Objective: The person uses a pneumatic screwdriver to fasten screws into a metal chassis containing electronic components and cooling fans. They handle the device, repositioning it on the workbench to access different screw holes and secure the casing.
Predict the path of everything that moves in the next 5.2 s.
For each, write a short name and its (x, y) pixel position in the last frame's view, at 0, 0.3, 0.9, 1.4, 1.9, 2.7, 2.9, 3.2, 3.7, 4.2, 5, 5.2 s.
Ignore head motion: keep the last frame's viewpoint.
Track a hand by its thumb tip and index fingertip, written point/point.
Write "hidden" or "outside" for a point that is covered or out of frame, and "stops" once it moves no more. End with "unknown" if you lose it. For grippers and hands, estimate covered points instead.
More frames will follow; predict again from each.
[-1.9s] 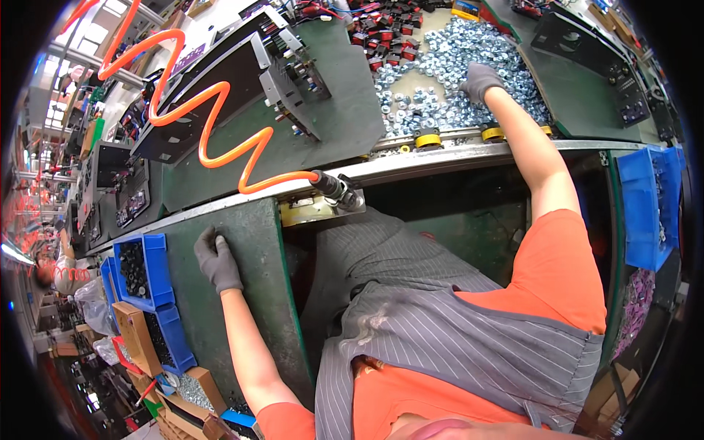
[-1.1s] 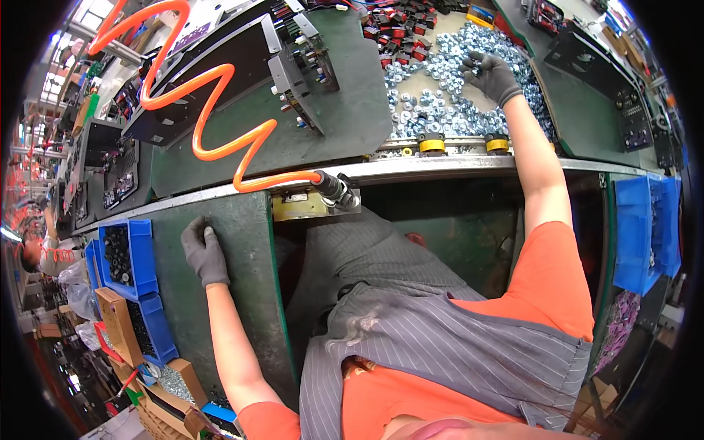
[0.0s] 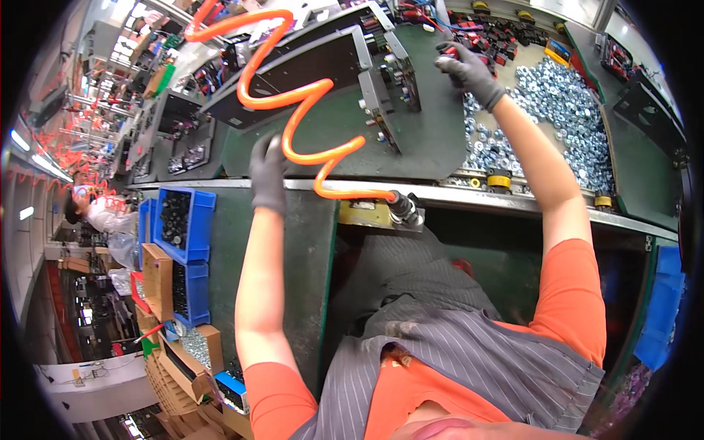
grey metal chassis panel: (303, 75) (296, 80) (287, 74) (259, 226) (297, 314) (264, 309) (270, 316) (264, 322) (280, 305) stops
grey metal chassis panel: (336, 24) (330, 24) (318, 38) (267, 184) (308, 316) (310, 262) (300, 244) (290, 233) (278, 251) (268, 258) stops
red and black switches: (448, 52) (440, 57) (424, 72) (407, 85) (402, 89) (394, 95) stops
left hand: (274, 138)/(275, 135) (381, 67)/(353, 42) (376, 64)/(362, 64) (261, 262)/(254, 247) (320, 392)/(314, 382) (320, 345)/(301, 323) (313, 359)/(296, 341) (307, 366)/(283, 355) (352, 351)/(306, 328) (276, 330)/(249, 313) (277, 329)/(255, 314) (276, 328)/(255, 314)
right hand: (438, 62)/(436, 49) (422, 66)/(435, 52) (410, 83)/(427, 55) (406, 94)/(394, 59) (472, 127)/(458, 101) (377, 253)/(366, 256) (364, 221)/(344, 220) (335, 209)/(325, 200) (314, 248)/(305, 228) (246, 266)/(250, 253) (203, 232)/(188, 211) (209, 231)/(196, 211)

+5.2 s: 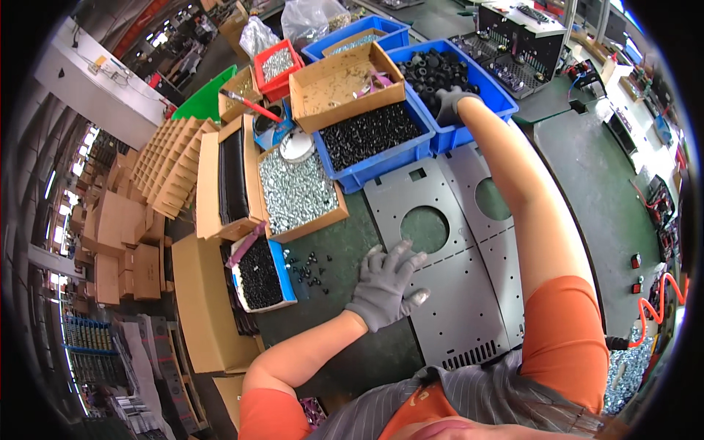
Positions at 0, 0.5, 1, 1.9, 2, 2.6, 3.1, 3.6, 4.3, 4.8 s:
black rubber feet: hidden hidden (446, 95) (451, 269) (452, 280) (472, 266) stops
left hand: (425, 292)/(420, 256) (425, 291)/(420, 255) (423, 290)/(418, 252) (421, 283)/(418, 244) (419, 280)/(410, 237) (468, 291)/(477, 247) (449, 310)/(457, 289) (463, 290)/(469, 277) (462, 280)/(461, 258) (455, 277)/(458, 261)
right hand: (439, 128)/(440, 96) (446, 118)/(438, 99) (438, 111)/(437, 85) (466, 295)/(451, 262) (464, 301)/(448, 259) (493, 301)/(521, 246) (515, 288)/(515, 274) (522, 223)/(523, 210) (476, 109)/(473, 110) (464, 99)/(468, 96)

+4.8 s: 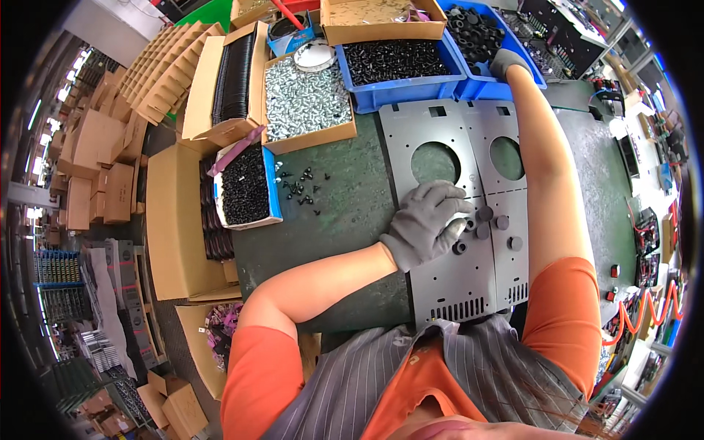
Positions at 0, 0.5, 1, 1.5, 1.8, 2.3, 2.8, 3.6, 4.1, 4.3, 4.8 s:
pneumatic screwdriver: (589, 349) (589, 349) (589, 349) (589, 349) (567, 343) (565, 348) (592, 366) (575, 297) (571, 298) (574, 301) (546, 325)
black rubber foot: hidden (459, 229) (452, 231) (452, 231) (452, 231) (452, 231) (452, 231) (452, 231) (452, 231) (450, 226) (420, 316)
black rubber foot: hidden (536, 193) (529, 205) stops
handful of silver screws: hidden hidden hidden hidden (299, 104) (284, 84) (334, 135) (434, 294) (444, 289) hidden hidden
left hand: (460, 224)/(467, 208) (465, 222)/(468, 205) (362, 124)/(362, 113) (330, 101)/(319, 82) (312, 93)/(313, 93) (282, 66)/(291, 62) (331, 105)/(349, 96) (446, 260)/(445, 289) (459, 272)/(460, 283) (451, 227)/(443, 208) (416, 323)/(416, 302)
right hand: (493, 64)/(496, 63) (534, 188)/(533, 176) (556, 236)/(555, 227) (541, 326)/(537, 328) (551, 324)/(559, 314) (549, 324)/(561, 308) (614, 362)/(631, 330) (560, 345)/(595, 320) (583, 314)/(602, 278) (591, 294)/(603, 259) (520, 358)/(550, 326)

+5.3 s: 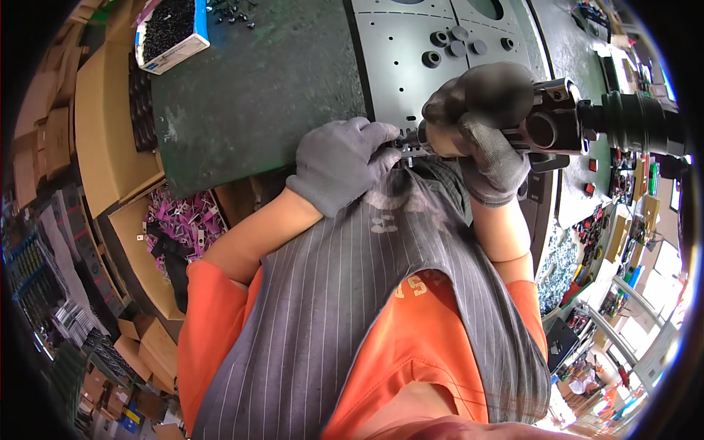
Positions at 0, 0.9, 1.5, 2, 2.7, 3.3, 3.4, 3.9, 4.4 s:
pneumatic screwdriver: (528, 121) (588, 100) (599, 121) (598, 138) (583, 159) (571, 129) (574, 129) (621, 163) (608, 170)
black rubber foot: (431, 59) (431, 59) (431, 59) (438, 59) (467, 139) stops
handful of silver screws: hidden (351, 91) (395, 112) (388, 75) (398, 80) (406, 84) (400, 83) (439, 121) (455, 132)
left hand: (398, 157)/(391, 133) (362, 60)/(377, 53) (405, 73)/(420, 98) (420, 46)/(428, 61) (460, 150)/(462, 130) (429, 58)/(438, 60) (421, 54)/(436, 56) (453, 82)/(470, 109) (482, 111)/(473, 119)
right hand: (463, 126)/(487, 81) (550, 94)/(566, 35) (593, 134)/(603, 73) (613, 147)/(611, 103) (562, 148)/(577, 119) (515, 129)/(532, 92) (520, 129)/(541, 90) (612, 164)/(624, 117) (619, 178)/(625, 139)

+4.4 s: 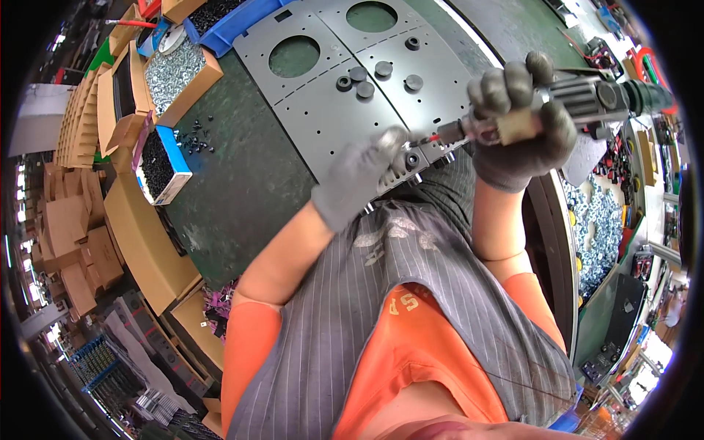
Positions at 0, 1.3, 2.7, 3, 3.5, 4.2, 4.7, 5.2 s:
pneumatic screwdriver: (544, 113) (510, 98) (544, 126) (557, 128) (556, 117) (577, 95) (551, 77) (553, 63)
black rubber foot: (412, 84) (437, 144) stops
black rubber foot: (365, 90) (365, 90) (365, 90) (365, 90) (385, 100) (479, 115) stops
handful of silver screws: (391, 165) hidden (384, 162) (403, 168) hidden hidden hidden (367, 112)
left hand: (399, 135)/(408, 141) (441, 154)/(430, 137) (389, 119)/(390, 157) (415, 131)/(429, 162) (386, 125)/(383, 100) (488, 123)/(479, 109) (486, 116)/(480, 109) (377, 83)/(393, 81)
right hand: (565, 112)/(544, 60) (459, 119)/(464, 76) (528, 148)/(527, 91) (569, 137)/(550, 87) (571, 116)/(555, 83) (564, 88)/(563, 66) (520, 75)/(524, 58) (528, 69)/(527, 40)

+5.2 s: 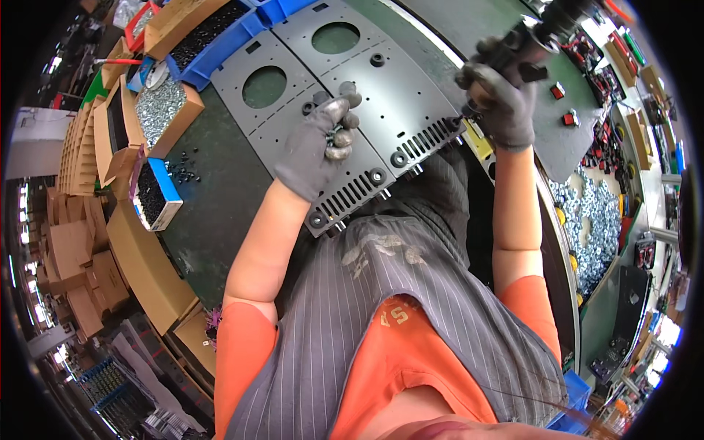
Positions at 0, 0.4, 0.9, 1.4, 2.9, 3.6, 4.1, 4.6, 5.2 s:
pneumatic screwdriver: (512, 57) (521, 102) (525, 131) (511, 37) outside (468, 97) (507, 81) (474, 43) (337, 2)
black rubber foot: (377, 60) (377, 60) (377, 60) (377, 60) (386, 47) (386, 47) (386, 47) (386, 47) hidden
handful of silver screws: (332, 134) (358, 163) (377, 169) hidden (306, 122) (345, 166) hidden hidden hidden
left hand: (338, 106)/(356, 101) (361, 132)/(385, 135) (376, 134)/(403, 142) (379, 65)/(371, 56) (309, 95)/(323, 84) (342, 123)/(360, 151) (363, 94)/(348, 87) (340, 76)/(337, 76) (345, 84)/(338, 81)
right hand: (484, 69)/(483, 39) (521, 109)/(501, 44) (514, 140)/(504, 70) (499, 27)/(492, 12) outside (459, 109)/(443, 39) (508, 75)/(496, 40) (455, 44)/(443, 16) (315, 15)/(317, 4)

